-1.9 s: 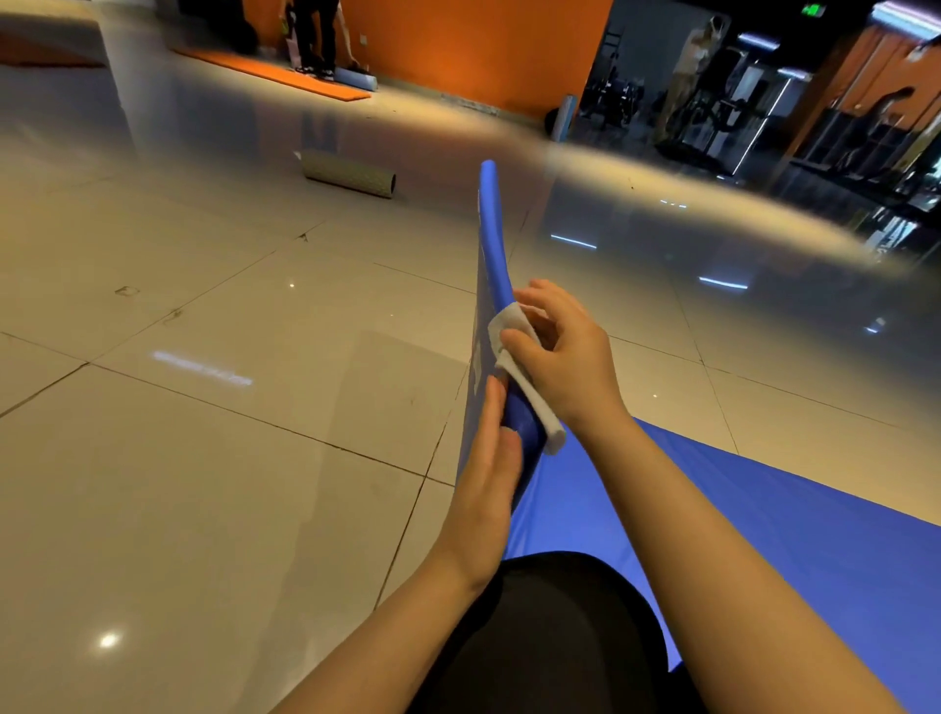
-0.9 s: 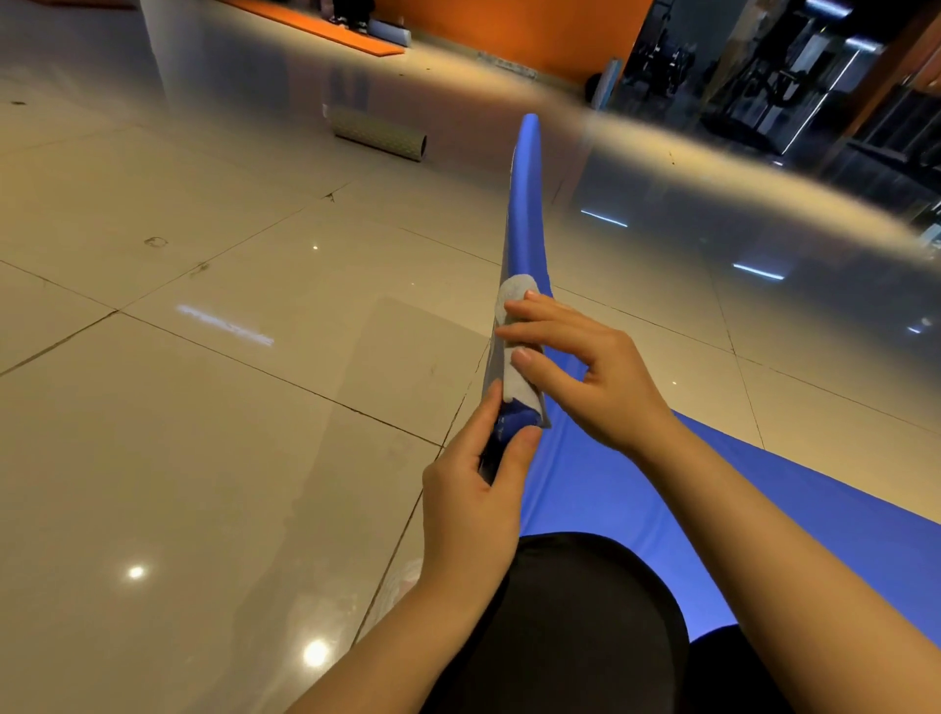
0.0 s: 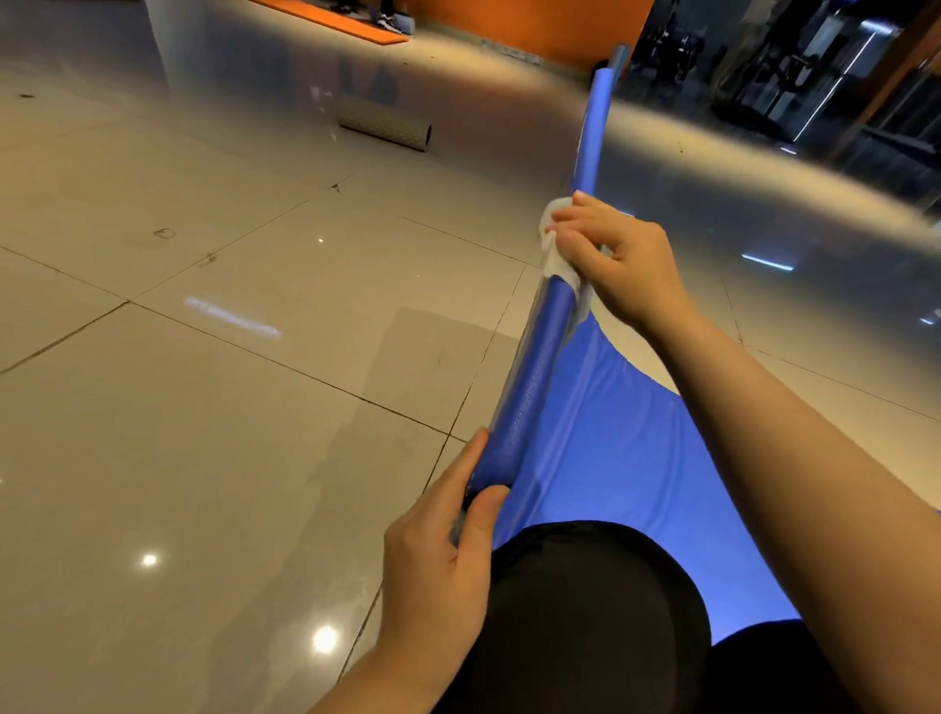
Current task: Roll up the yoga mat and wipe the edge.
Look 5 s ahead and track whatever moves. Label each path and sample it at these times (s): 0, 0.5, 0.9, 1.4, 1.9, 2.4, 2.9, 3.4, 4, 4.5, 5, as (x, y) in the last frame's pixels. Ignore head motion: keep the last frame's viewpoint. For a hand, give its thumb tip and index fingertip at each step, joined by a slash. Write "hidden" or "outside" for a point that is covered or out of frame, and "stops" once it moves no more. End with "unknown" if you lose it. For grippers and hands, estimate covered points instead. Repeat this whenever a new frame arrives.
blue yoga mat: (625, 449) (607, 442) (637, 424) (584, 441) (586, 442) (575, 478) (596, 450) (651, 456) (619, 484) (656, 454) (657, 446)
white wet wipe: (559, 253) (527, 319) (467, 386) (522, 265) (535, 255) (508, 331) (564, 286) (601, 306) (562, 322) (612, 249) (644, 230)
left hand: (512, 485)/(492, 429) (493, 482)/(478, 416) (466, 440)/(470, 419) (450, 490)/(436, 430) (413, 512)/(420, 452) (483, 442)/(480, 390) (385, 423)/(397, 378) (483, 439)/(488, 410) (506, 393)/(500, 378) (452, 428)/(452, 410) (445, 436)/(439, 424)
right hand: (564, 234)/(548, 230) (522, 288)/(511, 280) (450, 394)/(445, 382) (528, 257)/(516, 267) (534, 248)/(519, 262) (506, 347)/(488, 354) (562, 278)/(555, 289) (591, 304)/(581, 289) (531, 360)/(520, 347) (599, 271)/(592, 258) (642, 217)/(642, 213)

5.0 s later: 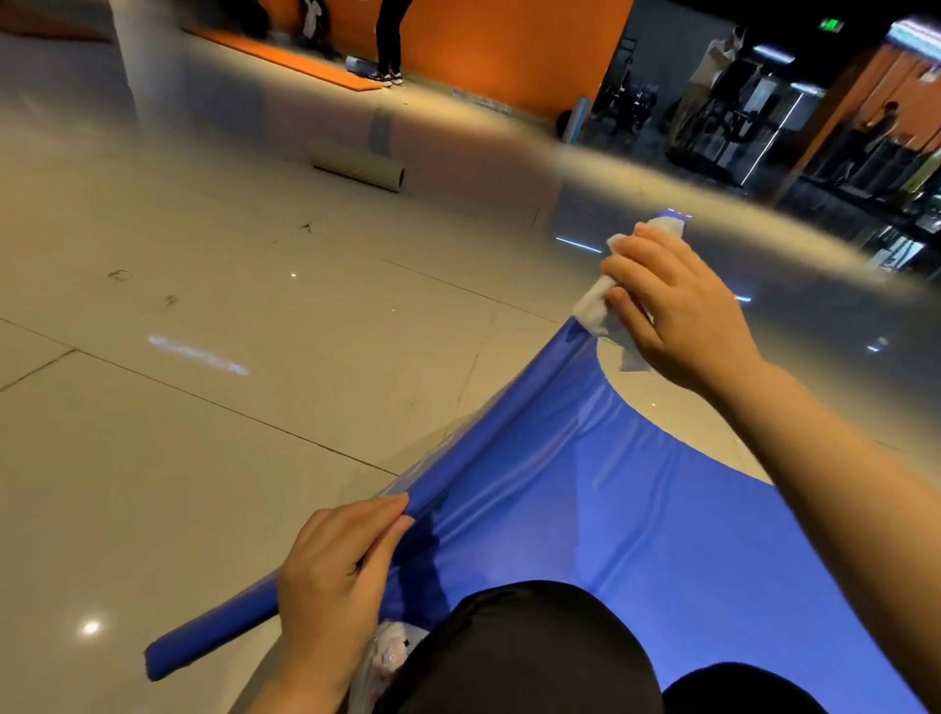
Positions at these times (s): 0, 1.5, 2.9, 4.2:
blue yoga mat: (640, 523) (650, 527) (643, 539) (614, 524)
white wet wipe: (615, 290) (630, 304) (605, 307) (565, 303)
left hand: (411, 520)/(407, 499) (428, 534)/(416, 524) (423, 529)/(414, 525) (398, 506)/(395, 497)
right hand: (612, 279)/(612, 272) (615, 305)/(616, 307) (556, 349)/(564, 319) (534, 343)/(541, 296)

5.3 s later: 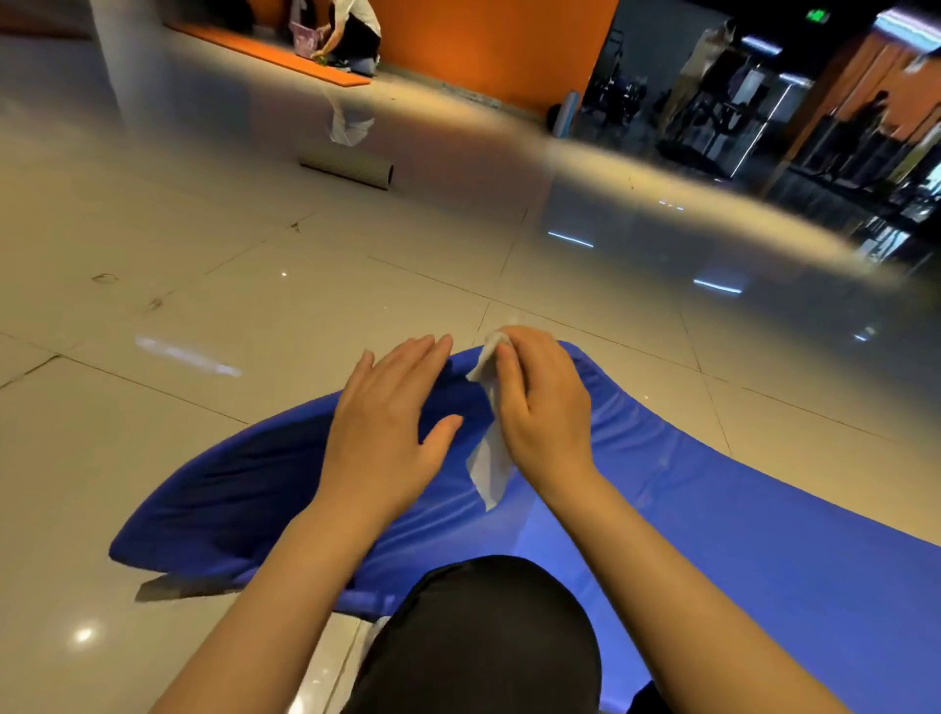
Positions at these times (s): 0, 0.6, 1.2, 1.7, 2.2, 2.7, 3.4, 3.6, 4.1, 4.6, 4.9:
blue yoga mat: (654, 493) (634, 511) (640, 537) (693, 582) (674, 574) (664, 571) (706, 604) (687, 595) (701, 582) (655, 573) (673, 579)
white wet wipe: (491, 420) (452, 438) (477, 454) (523, 442) (532, 441) (494, 448) (554, 448) (536, 441) (552, 427) (531, 439) (502, 451)
left hand: (459, 411)/(445, 337) (422, 406)/(435, 361) (462, 426)/(462, 418) (465, 480)/(456, 442) (432, 488)/(428, 448) (426, 490)/(421, 456) (422, 502)/(411, 467) (409, 490)/(400, 455) (361, 465)/(359, 429) (441, 494)/(465, 450) (415, 451)/(417, 443)
right hand: (510, 343)/(489, 354) (471, 396)/(447, 388) (498, 409)/(479, 390) (553, 397)/(528, 381) (548, 421)/(503, 403) (498, 431)/(459, 408) (540, 428)/(522, 420) (513, 413)/(505, 395) (528, 455)/(532, 416) (535, 429)/(515, 458) (509, 430)/(479, 452)

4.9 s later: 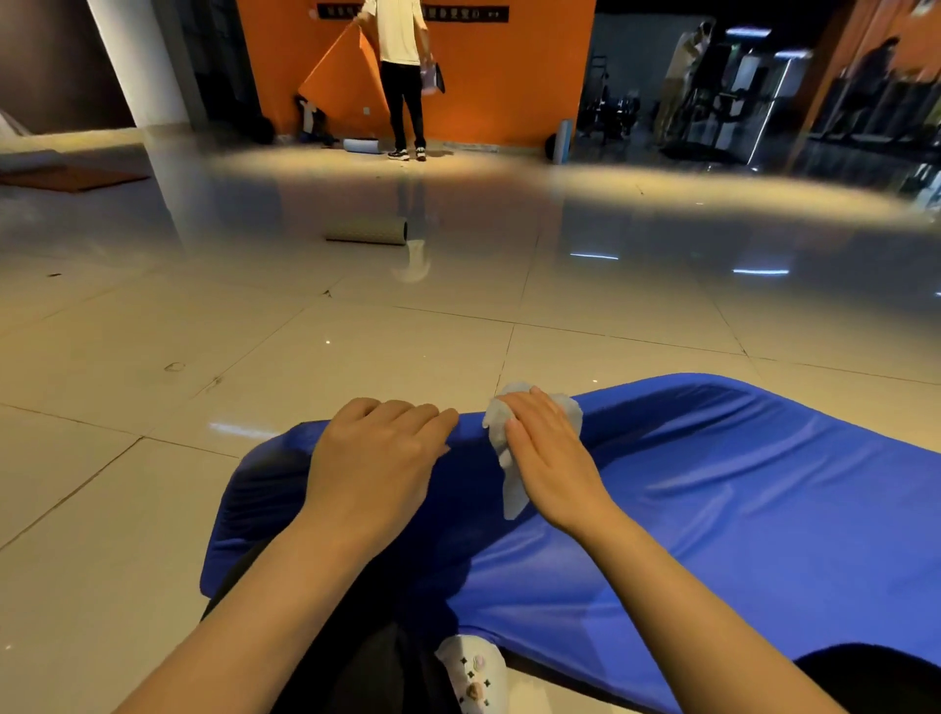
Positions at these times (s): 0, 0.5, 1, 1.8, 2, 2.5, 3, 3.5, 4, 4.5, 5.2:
blue yoga mat: (691, 530) (633, 522) (700, 455) (688, 495) (626, 532) (640, 517) (596, 516) (640, 505) (662, 517) (574, 536) (626, 541)
white wet wipe: (512, 439) (597, 403) (609, 362) (556, 366) (587, 368) (663, 356) (658, 365) (755, 344) (702, 346) (561, 371) (610, 381)
left hand: (429, 447)/(431, 440) (302, 398)/(309, 372) (399, 361)/(387, 333) (395, 401)/(387, 378) (380, 402)/(370, 383) (319, 388)/(315, 375) (463, 375)/(463, 347) (460, 374)/(468, 356) (435, 376)/(442, 355) (438, 378)/(448, 357) (417, 358)/(429, 343)
right hand: (515, 418)/(490, 442) (569, 380)/(560, 392) (554, 345)/(539, 355) (468, 378)/(450, 333) (531, 375)/(521, 335) (611, 358)/(608, 365) (556, 348)/(559, 364) (690, 327)/(665, 311) (706, 341)/(691, 333) (540, 401)/(522, 349) (613, 399)/(593, 340)

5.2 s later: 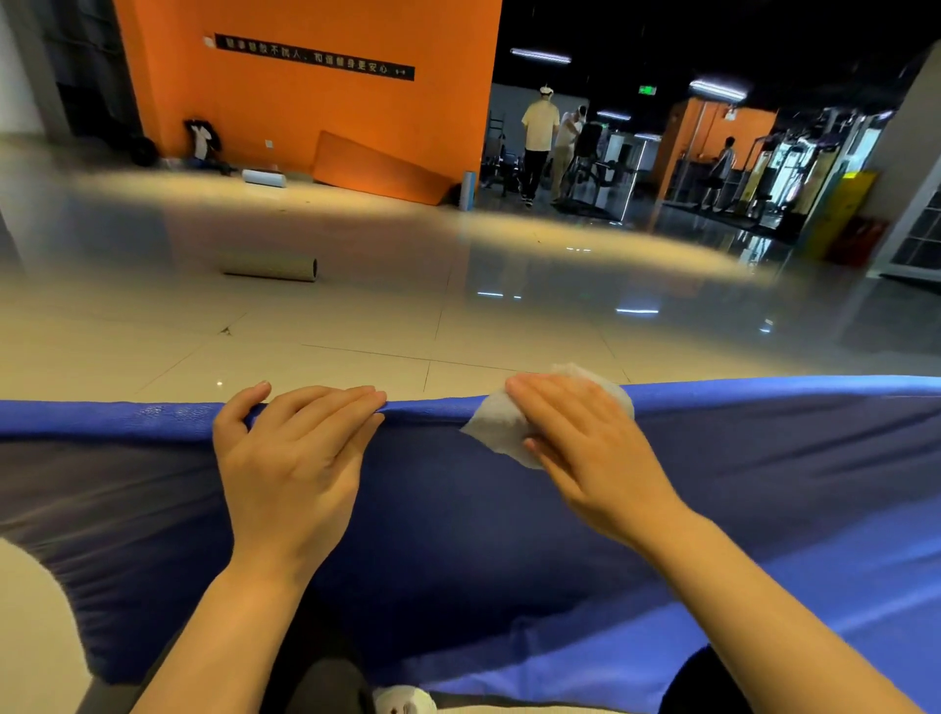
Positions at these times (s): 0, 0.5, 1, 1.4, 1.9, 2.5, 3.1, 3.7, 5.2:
blue yoga mat: (551, 552) (558, 449) (518, 447) (549, 461) (565, 455) (502, 433) (489, 431) (524, 428) (547, 437)
white wet wipe: (529, 415) (653, 324) (610, 355) (589, 359) (773, 454) (607, 341) (597, 324) (762, 318) (717, 350)
left hand: (361, 403)/(370, 387) (404, 280)/(409, 277) (337, 333)/(346, 325) (532, 349)/(528, 331) (529, 340)/(524, 327) (371, 292)/(376, 290) (467, 320)/(454, 295) (450, 307)/(451, 297) (442, 302)/(442, 297)
right hand: (532, 431)/(513, 380) (673, 320)/(656, 321) (626, 355)/(611, 343) (612, 367)/(603, 351) (790, 470)/(801, 421) (613, 320)/(581, 314) (503, 313)/(500, 297) (714, 332)/(742, 288) (709, 331)/(699, 330)

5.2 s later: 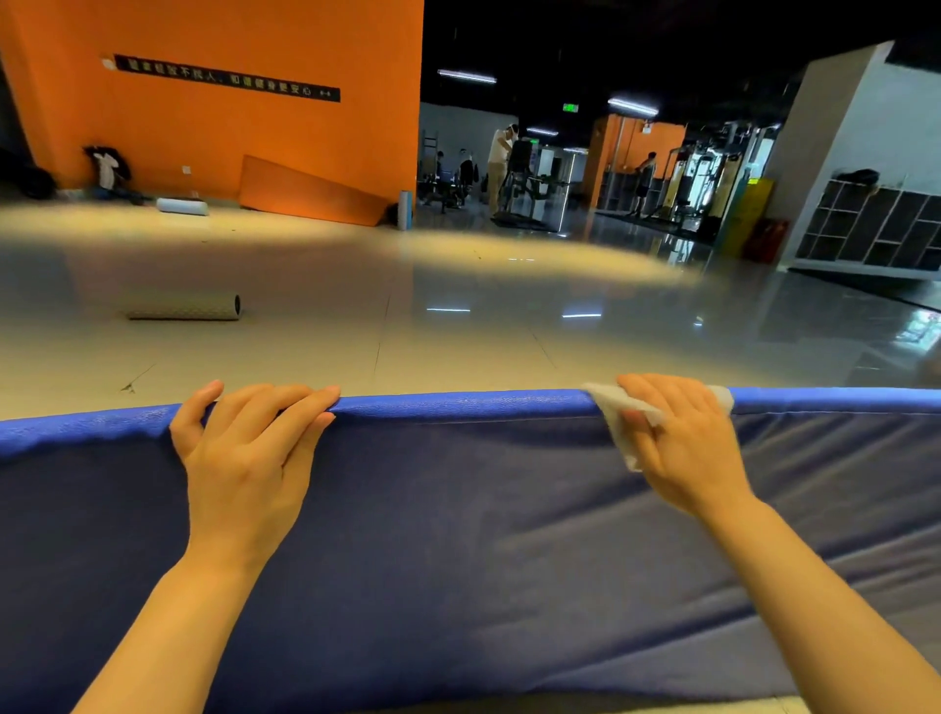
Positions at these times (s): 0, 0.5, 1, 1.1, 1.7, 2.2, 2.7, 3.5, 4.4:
blue yoga mat: (456, 552) (409, 562) (381, 560) (363, 559) (361, 556) (343, 562) (390, 564) (457, 549) (436, 552)
white wet wipe: (644, 412) (452, 400) (519, 381) (460, 389) (532, 404) (392, 421) (433, 413) (529, 397) (573, 386)
left hand: (311, 399)/(318, 385) (299, 416)/(300, 379) (228, 422)/(237, 390) (223, 425)/(233, 394) (194, 425)/(211, 400) (172, 426)/(196, 403) (311, 410)/(309, 382) (387, 417)/(379, 394) (204, 374)/(214, 374)
right hand: (632, 396)/(624, 387) (391, 401)/(387, 386) (505, 375)/(485, 379) (403, 381)/(392, 388) (536, 387)/(527, 368) (423, 426)/(397, 382) (454, 411)/(438, 385) (537, 403)/(512, 377) (580, 384)/(562, 376)

